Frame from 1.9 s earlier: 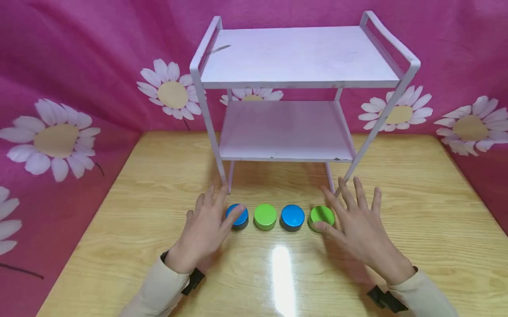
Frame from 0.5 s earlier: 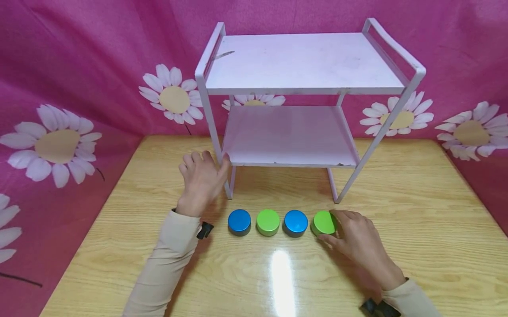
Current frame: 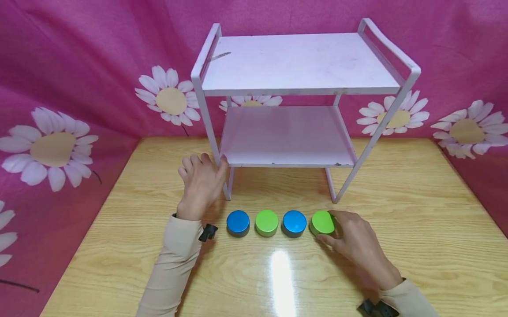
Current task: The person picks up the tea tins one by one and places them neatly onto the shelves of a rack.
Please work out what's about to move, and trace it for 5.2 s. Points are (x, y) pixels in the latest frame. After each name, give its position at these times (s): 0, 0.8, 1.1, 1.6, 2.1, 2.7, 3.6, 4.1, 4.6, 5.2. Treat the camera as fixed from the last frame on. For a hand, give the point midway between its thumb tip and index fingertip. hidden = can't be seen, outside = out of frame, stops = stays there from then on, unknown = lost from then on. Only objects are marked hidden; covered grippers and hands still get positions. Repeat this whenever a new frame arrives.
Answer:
green round tea tin: (322, 224) (322, 223) (322, 223) (323, 219) (324, 217) (321, 214) (316, 209) (312, 207) (309, 205) (307, 198)
right hand: (324, 222) (324, 221) (325, 221) (326, 218) (327, 217) (325, 214) (319, 208) (315, 207) (312, 206) (309, 200)

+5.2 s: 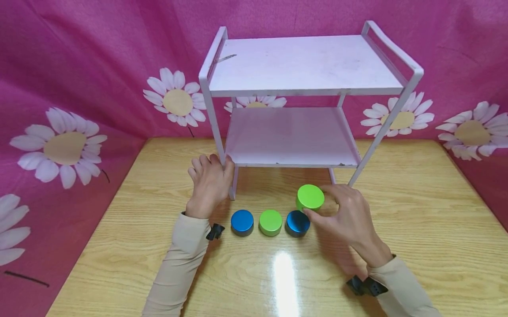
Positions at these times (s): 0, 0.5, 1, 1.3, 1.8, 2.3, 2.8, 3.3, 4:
green round tea tin: (310, 198) (302, 193) (293, 186) (285, 182) (274, 175) (260, 161) (245, 150) stops
right hand: (312, 200) (306, 194) (295, 186) (287, 182) (278, 177) (266, 164) (251, 153) (246, 150) (247, 150)

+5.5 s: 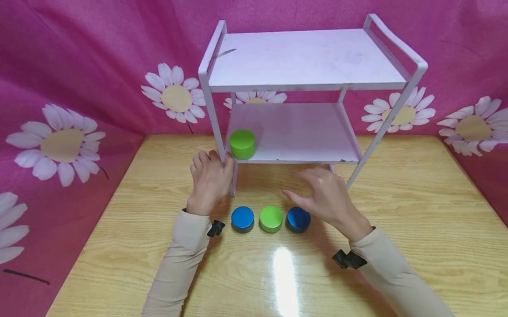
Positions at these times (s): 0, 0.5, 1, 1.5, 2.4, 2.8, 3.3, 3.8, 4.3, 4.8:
blue round tea tin: (298, 219) (298, 219) (298, 219) (299, 219) (299, 219) (299, 218) (299, 215) (298, 214) (297, 211) (297, 204)
right hand: (291, 184) (297, 205) (296, 215) (296, 217) (297, 216) (296, 216) (296, 213) (295, 212) (294, 209) (295, 203)

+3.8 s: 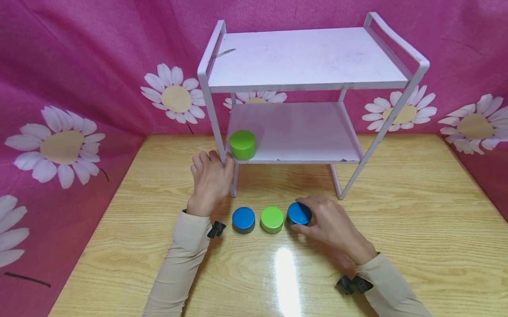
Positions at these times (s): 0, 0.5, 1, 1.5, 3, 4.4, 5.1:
blue round tea tin: (299, 214) (298, 211) (298, 205) (297, 201) (291, 176) (277, 145) (276, 144)
right hand: (296, 212) (295, 209) (296, 203) (295, 199) (287, 176) (274, 140) (274, 136)

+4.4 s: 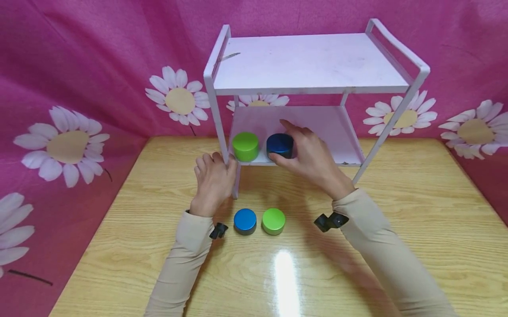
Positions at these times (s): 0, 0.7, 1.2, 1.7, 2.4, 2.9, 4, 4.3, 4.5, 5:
green round tea tin: (274, 221) (274, 221) (274, 221) (274, 221) (274, 221) (274, 221) (275, 220) (280, 214) (283, 208) (286, 206)
right hand: (277, 142) (277, 138) (293, 143) (314, 167) (289, 202) (276, 216) (274, 216) (278, 211) (281, 208) (285, 204)

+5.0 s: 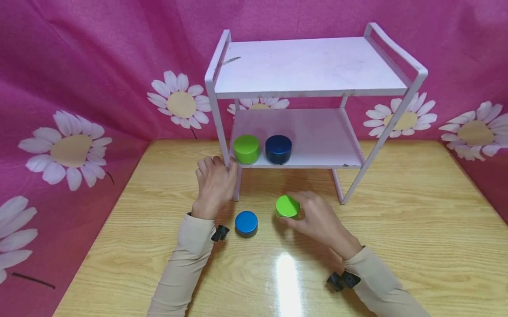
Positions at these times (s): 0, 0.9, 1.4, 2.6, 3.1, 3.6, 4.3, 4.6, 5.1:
green round tea tin: (287, 208) (295, 197) (305, 184) (313, 153) stops
right hand: (285, 207) (294, 195) (302, 183) (309, 153) (308, 147) (308, 148) (309, 147) (313, 150) (325, 165)

